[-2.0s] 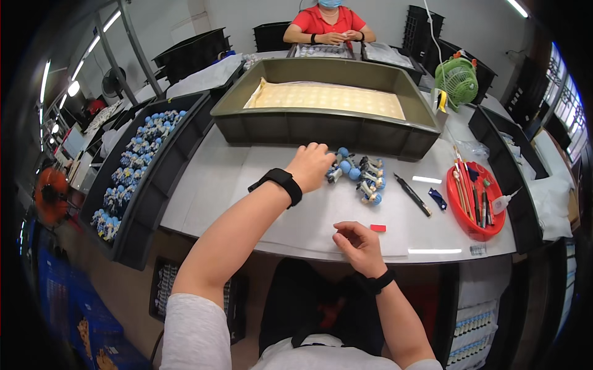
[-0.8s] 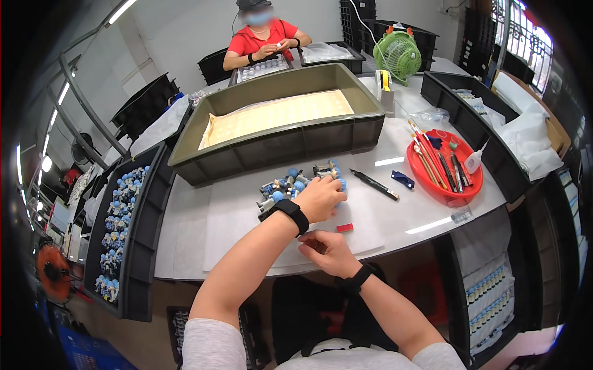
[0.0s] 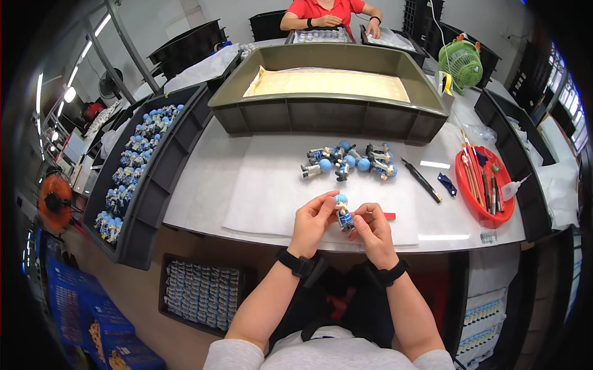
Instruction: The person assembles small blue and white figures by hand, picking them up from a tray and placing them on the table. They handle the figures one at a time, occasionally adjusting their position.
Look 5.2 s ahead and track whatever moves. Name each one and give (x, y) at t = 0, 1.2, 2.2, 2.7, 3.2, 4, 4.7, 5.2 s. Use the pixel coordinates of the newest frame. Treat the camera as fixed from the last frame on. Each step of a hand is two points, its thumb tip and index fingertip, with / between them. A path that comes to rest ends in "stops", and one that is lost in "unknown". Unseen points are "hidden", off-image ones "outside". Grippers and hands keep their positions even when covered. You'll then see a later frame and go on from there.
blue-haired figure in white coat: (344, 212) (341, 209) (340, 216) (483, 240) (466, 307) hidden hidden hidden
blue-haired figure in white coat: (317, 168) (317, 168) (317, 168) (317, 168) (317, 168) (317, 168) (326, 165) (333, 202)
left hand: (334, 199)/(340, 192) (329, 203)/(335, 191) (333, 215)/(338, 200) (310, 204)/(314, 193) (304, 200)/(307, 189) (342, 215)/(347, 207) (326, 175)/(327, 159) (321, 196)/(332, 184)
right hand: (356, 217)/(356, 214) (342, 233)/(353, 207) (348, 222)/(348, 209) (470, 249)/(479, 235) (461, 311)/(466, 307) (484, 269)/(485, 265) (335, 225)/(335, 219) (337, 226)/(345, 200)

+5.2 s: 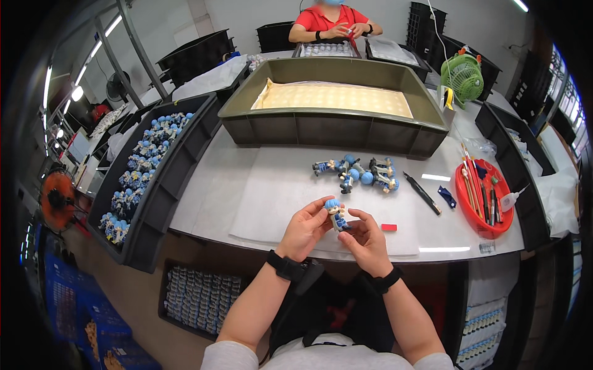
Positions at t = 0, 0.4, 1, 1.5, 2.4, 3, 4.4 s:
blue-haired figure in white coat: (336, 214) (336, 215) (338, 219) (338, 221) (337, 219) (338, 225) (466, 315)
left hand: (326, 208)/(336, 197) (324, 210)/(333, 198) (325, 213)/(332, 200) (326, 216)/(331, 201) (328, 214)/(332, 202) (331, 225)/(332, 207) (303, 208)/(306, 197)
right hand: (341, 236)/(348, 212) (339, 237)/(348, 216) (340, 239)/(347, 217) (345, 240)/(350, 215) (347, 231)/(349, 216) (351, 228)/(345, 217) (466, 316)/(469, 316)

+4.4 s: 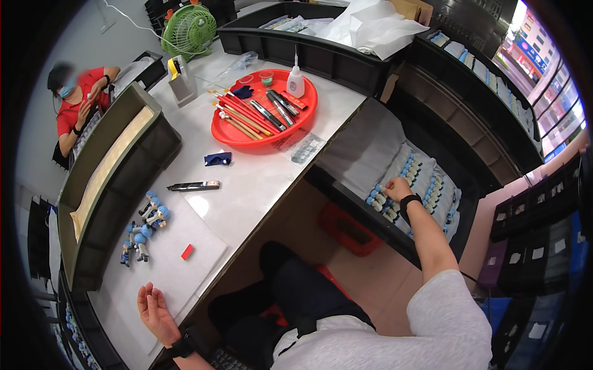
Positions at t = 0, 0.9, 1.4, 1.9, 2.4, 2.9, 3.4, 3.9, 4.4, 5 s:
blue-haired figure in white coat: (128, 252) (128, 252) (139, 233) (157, 282) (161, 284) (161, 282) (161, 283) (161, 283) (161, 285) (163, 289)
left hand: (147, 297)/(142, 287) (155, 297)/(151, 287) (137, 246)/(135, 230) (157, 285)/(147, 270) (154, 292)/(147, 277) (156, 293)/(148, 281) (156, 292)/(148, 280) (153, 290)/(154, 278) (159, 292)/(149, 280) (160, 297)/(150, 287)
right hand: (385, 192)/(388, 188) (193, 294)/(189, 289) (172, 293)/(170, 289) (169, 290)/(159, 270) (172, 289)/(159, 273) (177, 294)/(158, 268) (176, 296)/(160, 270) (177, 302)/(160, 274) (175, 302)/(161, 275) (171, 293)/(163, 281)

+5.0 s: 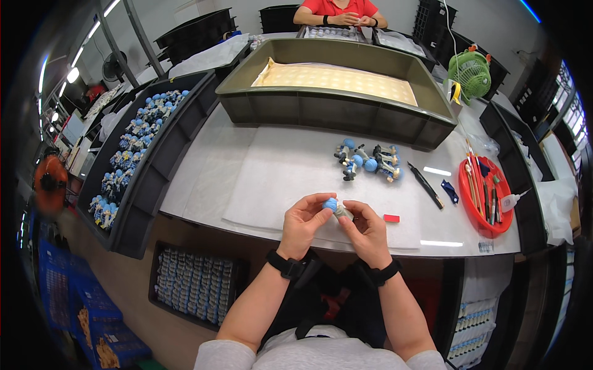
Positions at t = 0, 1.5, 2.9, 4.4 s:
blue-haired figure in white coat: (336, 208) (461, 310) hidden hidden
blue-haired figure in white coat: (345, 149) (345, 149) (351, 149) (342, 207)
left hand: (329, 210)/(331, 195) (297, 192)/(301, 185) (350, 148)/(347, 138) (329, 195)/(337, 186)
right hand: (341, 220)/(343, 204) (461, 313)/(464, 311) (342, 221)/(342, 215) (341, 229)/(351, 202)

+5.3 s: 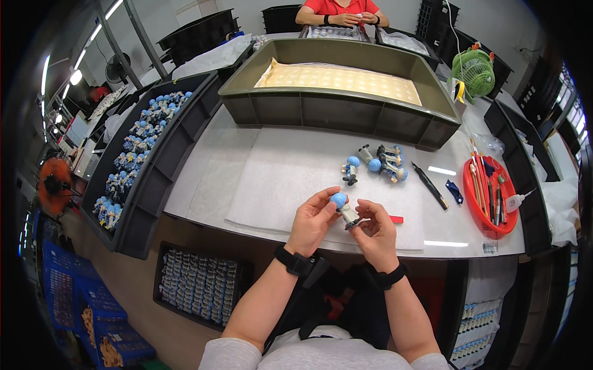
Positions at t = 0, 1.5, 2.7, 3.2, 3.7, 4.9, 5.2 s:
blue-haired figure in white coat: (345, 209) (365, 211) (475, 309) hidden hidden hidden hidden
left hand: (334, 203)/(338, 189) (316, 201)/(319, 189) (311, 195)/(314, 184) (337, 199)/(341, 189) (339, 203)/(343, 193) stops
right hand: (351, 227)/(359, 202) (376, 227)/(379, 208) (474, 311)/(479, 307) (427, 232)/(426, 224) (385, 217)/(386, 211) stops

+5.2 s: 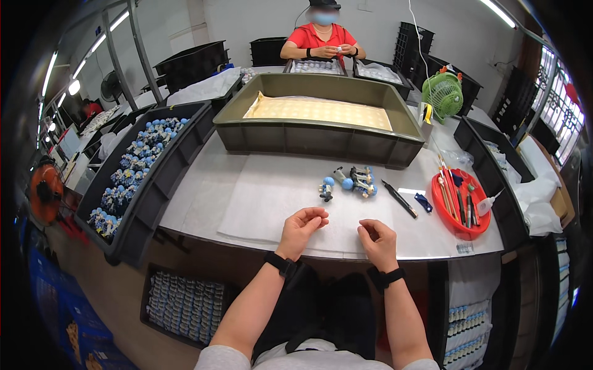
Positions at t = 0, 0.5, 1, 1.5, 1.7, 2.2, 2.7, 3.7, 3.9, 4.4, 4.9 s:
blue-haired figure in white coat: (327, 189) (327, 188) (334, 210) (326, 221) stops
left hand: (319, 218)/(324, 211) (336, 181)/(329, 175) (329, 200)/(336, 194) (313, 216)/(321, 204) (315, 218)/(321, 206) (314, 217)/(320, 206) (314, 216)/(321, 207) (316, 219)/(322, 210) (314, 216)/(321, 207) (316, 220)/(320, 207) (313, 216)/(321, 207)
right hand: (361, 228)/(362, 224) (359, 230)/(359, 226) (366, 228)/(368, 222) (325, 240)/(333, 222) (324, 243)/(331, 224) (334, 234)/(331, 225) (327, 241)/(332, 224) (328, 243)/(334, 223) stops

